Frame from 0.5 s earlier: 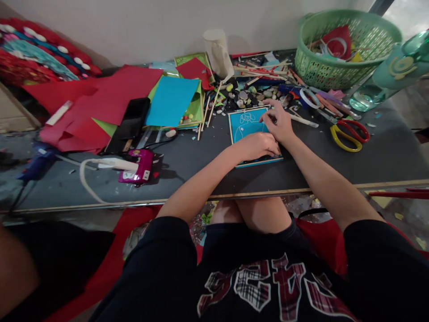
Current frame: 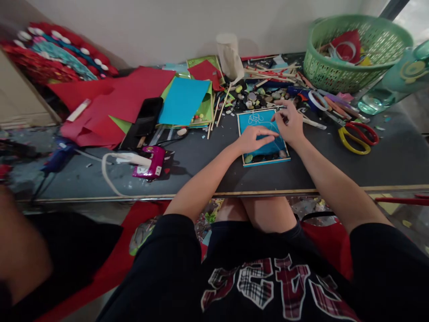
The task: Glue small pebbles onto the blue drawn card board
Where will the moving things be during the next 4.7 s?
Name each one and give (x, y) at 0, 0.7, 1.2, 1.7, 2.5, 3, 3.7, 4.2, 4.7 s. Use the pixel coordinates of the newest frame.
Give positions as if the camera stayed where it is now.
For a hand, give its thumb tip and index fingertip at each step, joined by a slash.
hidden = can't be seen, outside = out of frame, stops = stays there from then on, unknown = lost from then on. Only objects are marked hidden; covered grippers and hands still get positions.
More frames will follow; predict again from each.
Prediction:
white tape roll: (318, 101) (314, 101) (312, 101) (309, 102) (270, 107) (268, 107) hidden hidden (315, 97)
left hand: (275, 137)/(280, 138) (246, 114)/(249, 114) (244, 114)/(249, 116) (244, 116)/(249, 117) (263, 121)/(266, 108) (264, 121)/(263, 119) (263, 120)/(263, 122) (264, 124)/(269, 124) (256, 116)/(258, 115)
right hand: (274, 113)/(273, 101) (310, 113)/(321, 100) (308, 111)/(321, 101) (303, 109)/(304, 110) (264, 120)/(264, 108) (266, 117)/(266, 119) (268, 123)/(266, 124) (267, 126)/(269, 128) (312, 95)/(312, 94)

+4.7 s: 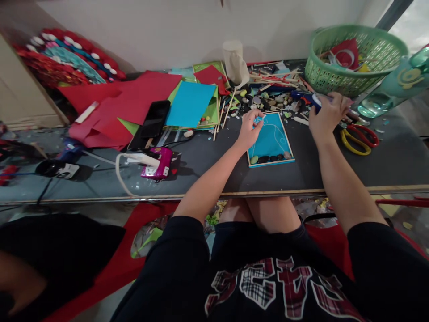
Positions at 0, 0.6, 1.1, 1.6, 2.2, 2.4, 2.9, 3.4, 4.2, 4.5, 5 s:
olive-gray oval pebble: hidden hidden hidden hidden (266, 96) (261, 115) (258, 121) (262, 122) (263, 124) (260, 120) (263, 122)
left hand: (261, 119)/(262, 118) (265, 120)/(267, 123) (243, 103)/(244, 97) (262, 105)/(268, 103) (273, 96)/(270, 99) (262, 104)/(265, 114) (257, 115)/(262, 118) (266, 128)/(262, 120) (269, 126)/(264, 121) (263, 123)/(261, 117) (265, 127)/(263, 120)
right hand: (314, 99)/(314, 98) (266, 120)/(267, 123) (277, 114)/(276, 116) (281, 118)/(278, 114) (283, 118)/(281, 112) (281, 117)/(279, 113) (274, 119)/(278, 107) (264, 124)/(272, 110) (263, 125)/(264, 114) (267, 121)/(269, 115) (264, 122)/(274, 106)

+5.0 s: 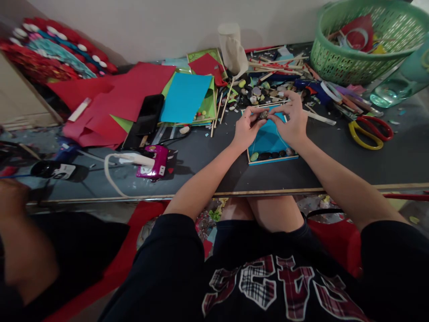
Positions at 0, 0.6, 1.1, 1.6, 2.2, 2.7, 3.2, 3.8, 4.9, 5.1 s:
left hand: (266, 120)/(264, 113) (264, 118)/(264, 112) (263, 119)/(265, 113) (258, 114)/(257, 107) (266, 118)/(261, 111) (265, 119)/(263, 112) (265, 118)/(263, 112) (264, 118)/(263, 111) stops
right hand: (265, 115)/(275, 97) (263, 115)/(269, 104) (263, 117)/(269, 108) (280, 107)/(284, 92) (265, 119)/(272, 98) (262, 119)/(275, 98) (265, 116)/(280, 92) (263, 118)/(274, 98) (298, 100)/(303, 78) (294, 102)/(298, 86)

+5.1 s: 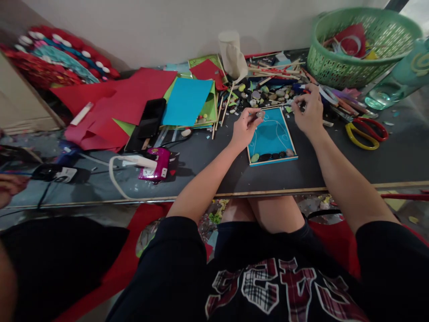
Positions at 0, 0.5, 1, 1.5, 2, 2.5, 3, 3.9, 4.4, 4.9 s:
right hand: (292, 105)/(296, 89) (293, 108)/(297, 89) (288, 106)/(296, 89) (290, 112)/(294, 102) (289, 113)/(290, 104) (289, 108)/(292, 99) (293, 113)/(292, 98) (284, 105)/(286, 103) (268, 120)/(266, 121) (269, 120)/(266, 122)

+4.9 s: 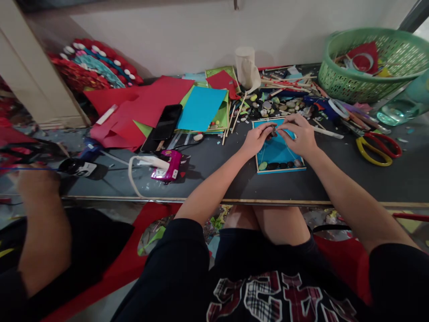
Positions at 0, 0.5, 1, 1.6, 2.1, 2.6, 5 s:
right hand: (278, 131)/(275, 132) (277, 131)/(275, 133) (276, 129)/(273, 131) (274, 129)/(272, 126) (271, 135)/(273, 128) (271, 132)/(270, 121) (267, 137)/(266, 132)

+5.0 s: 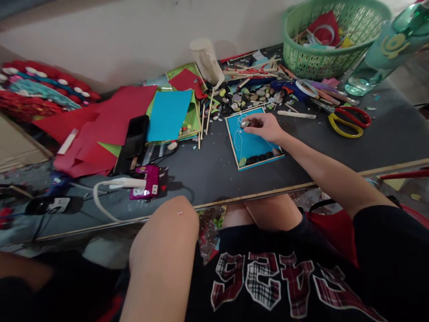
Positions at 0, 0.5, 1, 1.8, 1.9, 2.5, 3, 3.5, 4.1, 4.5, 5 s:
right hand: (242, 131)/(240, 125) (243, 131)/(240, 125) (246, 122)/(244, 116) (247, 123)/(247, 126) (246, 124)/(247, 126) (247, 124)/(247, 126) (247, 124)/(246, 129) (247, 123)/(246, 126) (247, 121)/(245, 122) (247, 122)/(245, 122) (245, 127)/(243, 124)

